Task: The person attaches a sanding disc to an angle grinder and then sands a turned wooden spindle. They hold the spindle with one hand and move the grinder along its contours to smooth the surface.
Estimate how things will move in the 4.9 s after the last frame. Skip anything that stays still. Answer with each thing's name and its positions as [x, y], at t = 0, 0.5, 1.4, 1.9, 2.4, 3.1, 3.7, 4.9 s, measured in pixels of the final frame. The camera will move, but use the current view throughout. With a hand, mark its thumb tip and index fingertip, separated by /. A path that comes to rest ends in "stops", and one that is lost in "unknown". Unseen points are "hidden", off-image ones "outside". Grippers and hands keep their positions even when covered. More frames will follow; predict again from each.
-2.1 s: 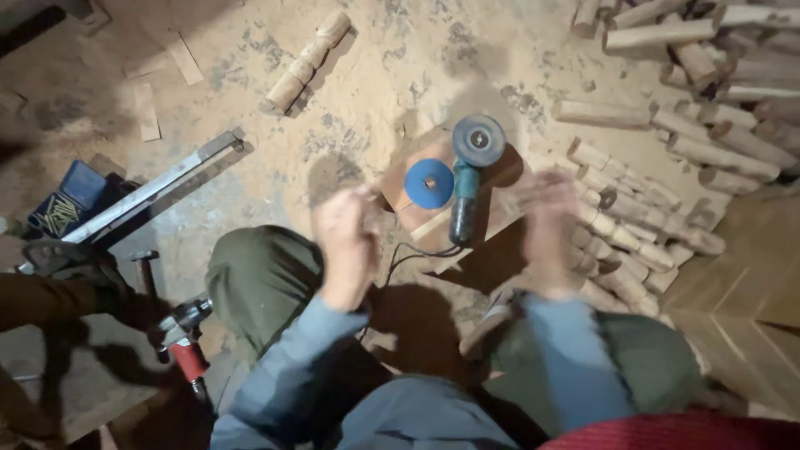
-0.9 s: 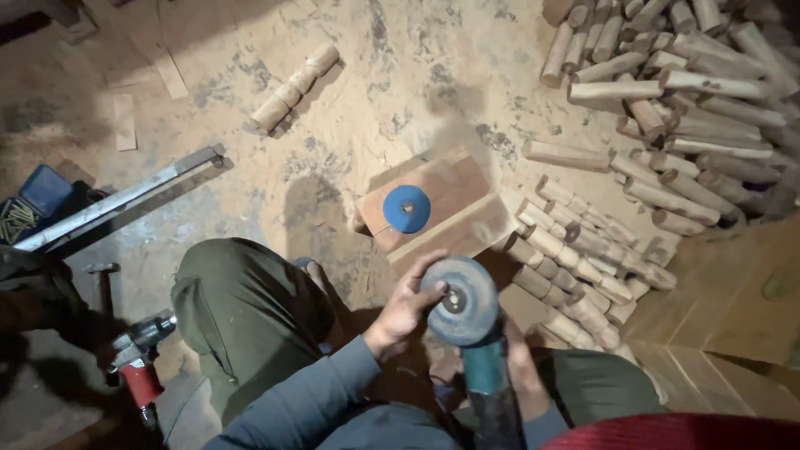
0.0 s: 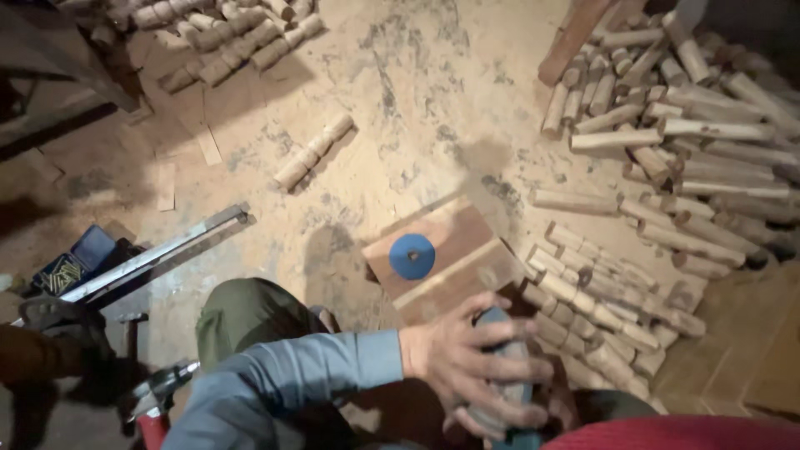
teal angle grinder: [515, 425] [495, 402] [493, 335] [475, 339] [442, 314] [436, 311] stops
worn grey sanding disc: [506, 369] [499, 330] [489, 279] [470, 286] [446, 275] [450, 279] [452, 283] [481, 261]
small metal lock nut: [460, 346] [462, 343] [487, 277] [469, 283] [447, 272] [447, 274] [483, 276] hidden
left hand: [495, 430]/[531, 412] [449, 305]/[460, 276] [439, 261]/[432, 240] [453, 257]/[432, 229] [439, 254]/[450, 257] [446, 259]/[444, 252] [442, 266]/[428, 242] [417, 250]/[394, 216]
right hand: [480, 346]/[464, 325] [488, 383]/[498, 346] [526, 304]/[470, 299] [502, 310]/[447, 313] [429, 326]/[441, 310] [448, 280]/[464, 272] [490, 257]/[486, 256] [484, 256]/[488, 258]

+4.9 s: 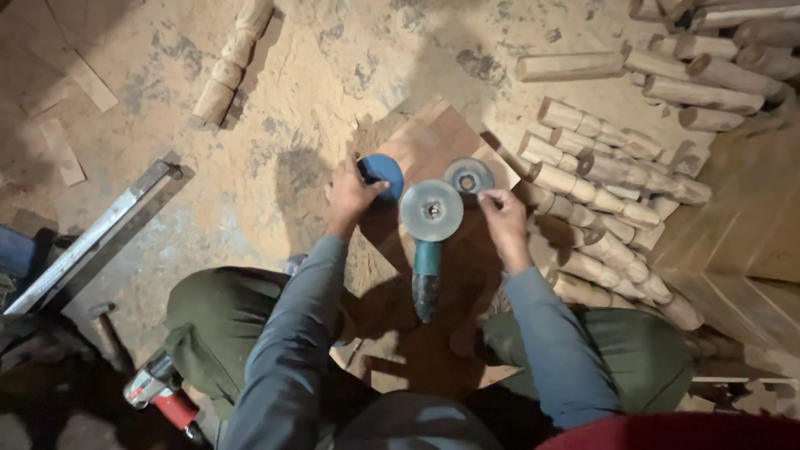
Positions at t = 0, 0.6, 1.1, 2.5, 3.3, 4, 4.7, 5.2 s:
teal angle grinder: [428, 255] [428, 255] [428, 255] [428, 254] [442, 275] [502, 387] [505, 429] [512, 440]
blue sanding disc: [380, 179] [435, 204] [435, 212] [434, 209] [438, 221] [429, 318] [435, 359] [430, 368]
small metal lock nut: hidden hidden hidden [435, 210] [444, 221] [421, 330] hidden hidden
left hand: [391, 180]/[355, 142] [432, 181]/[426, 160] [433, 186]/[429, 159] [433, 186]/[424, 160] [442, 215]/[441, 204] [424, 330]/[425, 287] [426, 392]/[425, 322] [429, 388]/[428, 339]
right hand: [474, 179]/[478, 178] [444, 195]/[458, 176] [439, 207]/[455, 179] [421, 219]/[428, 191] [418, 280]/[445, 241] [483, 347]/[485, 292] [496, 394]/[488, 314] [487, 420]/[482, 356]

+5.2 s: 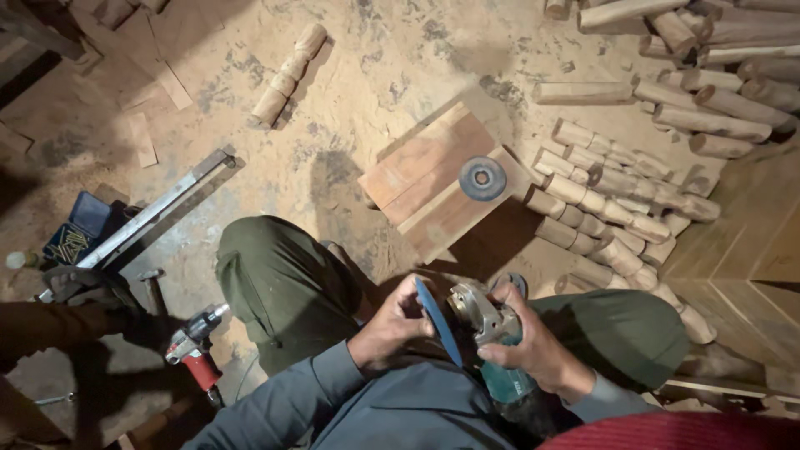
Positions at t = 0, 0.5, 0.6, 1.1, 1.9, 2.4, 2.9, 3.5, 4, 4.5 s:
teal angle grinder: [506, 375] [503, 375] [503, 376] [498, 361] [498, 351] [502, 364] [501, 348] [501, 352] [503, 359] [495, 356]
blue sanding disc: [438, 321] [446, 317] [441, 325] [443, 310] [448, 293] [446, 311] [454, 286] [446, 291] [451, 304] [451, 304]
small metal lock nut: hidden [438, 319] [438, 317] [439, 307] [441, 294] [438, 311] [446, 287] [446, 296] [446, 305] hidden
left hand: [435, 329]/[437, 292] [442, 330]/[461, 268] [443, 321]/[453, 258] [455, 306]/[467, 269] [443, 300]/[455, 253] [438, 317]/[452, 292] [452, 286]/[464, 263] [443, 292]/[458, 270] [441, 320]/[471, 272] [449, 302]/[483, 274]
right hand: [484, 354]/[483, 307] [493, 348]/[491, 294] [491, 349]/[496, 294] [490, 326]/[492, 282] [496, 314]/[487, 269] [492, 327]/[491, 282] [498, 309]/[482, 274] [487, 319]/[502, 267] [491, 326]/[490, 280] [489, 319]/[474, 276]

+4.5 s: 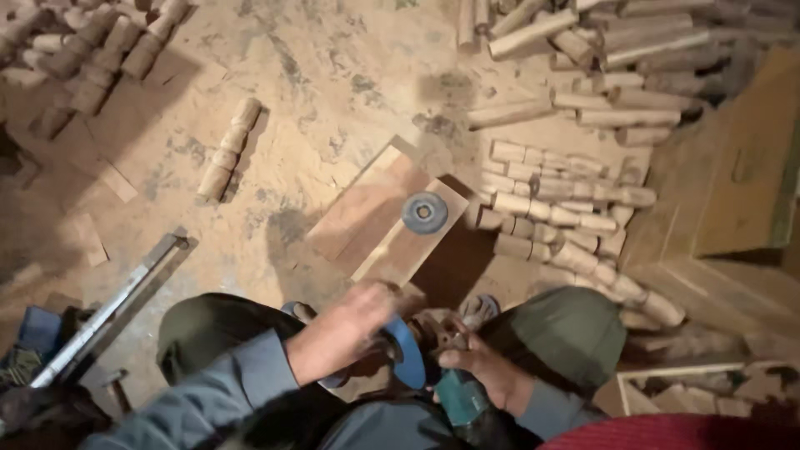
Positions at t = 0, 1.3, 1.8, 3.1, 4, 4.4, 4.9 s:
teal angle grinder: [460, 392] [462, 382] [431, 351] [460, 337] [466, 386] [473, 375] [504, 339]
blue sanding disc: [402, 350] [402, 334] [366, 332] [406, 274] [460, 311] [456, 316] [495, 282]
worn grey sanding disc: [424, 212] [424, 212] [424, 212] [424, 212] [424, 212] [433, 214] [422, 229]
left hand: [396, 350]/[421, 315] [397, 335]/[397, 287] [347, 282]/[387, 276] [360, 312]/[364, 216] [475, 323]/[472, 285] [450, 210]/[447, 209] [425, 211]/[417, 182]
right hand: [443, 356]/[430, 313] [449, 345]/[454, 303] [418, 360]/[429, 303] [443, 307]/[456, 246] [484, 336]/[484, 314] [475, 350]/[474, 329] [501, 322]/[513, 298]

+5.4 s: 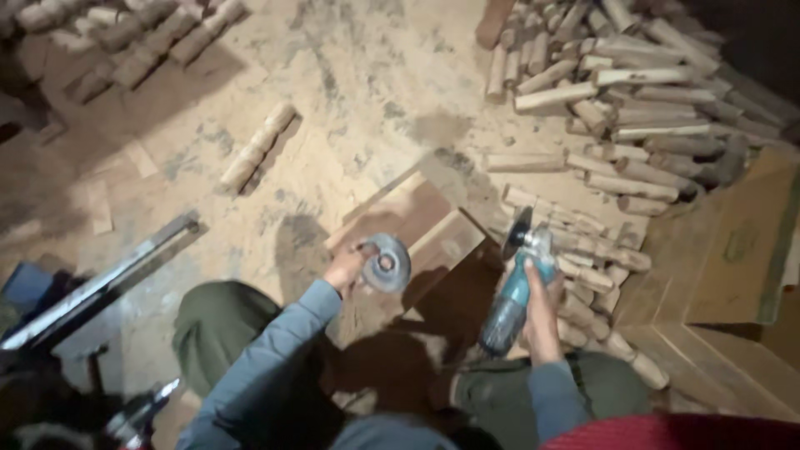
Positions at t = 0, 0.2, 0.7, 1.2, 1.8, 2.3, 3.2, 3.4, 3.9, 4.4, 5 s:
teal angle grinder: [518, 285] [491, 286] [456, 281] [457, 282] [534, 331] [647, 350] [645, 343] [613, 335] [549, 327] [499, 322] [444, 282]
blue sanding disc: [516, 234] [481, 238] [442, 245] [444, 247] [515, 280] [651, 303] [655, 287] [614, 274] [534, 268] [468, 285] [418, 256]
worn grey sanding disc: [385, 262] [375, 247] hidden hidden [412, 86] hidden hidden hidden hidden hidden hidden
turned wooden spindle: [612, 344] [612, 344] [612, 344] [612, 344] [612, 344] [586, 314] [463, 281] [437, 290] [381, 273] [394, 290] [391, 301]
left hand: [378, 244]/[379, 240] [368, 233]/[373, 226] [405, 244]/[414, 225] [415, 258]/[427, 246] [425, 108]/[395, 76] [553, 297]/[567, 276] [438, 339]/[439, 338] [419, 346]/[423, 348] [358, 318]/[355, 315] [386, 372]/[366, 324] [381, 390]/[363, 329]
right hand: [524, 263]/[529, 261] [477, 270]/[498, 255] [437, 285]/[476, 249] [440, 283]/[476, 250] [526, 326]/[546, 305] [633, 341]/[662, 343] [639, 341]/[663, 328] [606, 331]/[630, 315] [539, 320]/[551, 298] [482, 331]/[510, 284] [433, 296]/[450, 246]

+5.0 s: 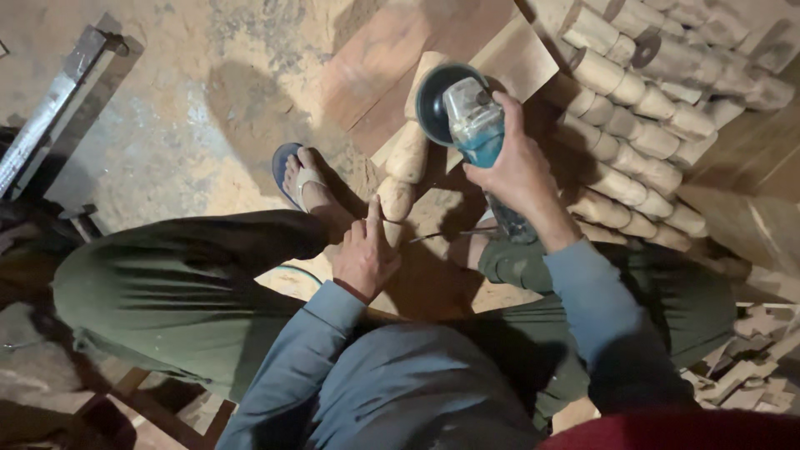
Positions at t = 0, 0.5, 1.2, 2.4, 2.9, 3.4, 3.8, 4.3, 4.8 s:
teal angle grinder: [485, 148] [514, 155] [499, 145] [509, 147] [480, 148] [492, 144] [485, 141] [483, 141] [516, 158]
blue sanding disc: [450, 105] [483, 107] [469, 99] [477, 98] [445, 98] [458, 95] [451, 91] [445, 90] [482, 105]
left hand: [397, 260]/[373, 197] [399, 262]/[369, 195] [392, 261]/[367, 197] [405, 265]/[383, 206] [405, 260]/[382, 208] [404, 259]/[386, 214] [403, 259]/[386, 214] [404, 257]/[385, 212] [411, 242]/[374, 191]
right hand: [467, 166]/[502, 88] [491, 165]/[530, 102] [478, 163]/[515, 89] [487, 155]/[528, 91] [462, 163]/[497, 91] [468, 158]/[509, 88] [464, 152]/[500, 81] [462, 155]/[499, 82] [494, 167]/[536, 102]

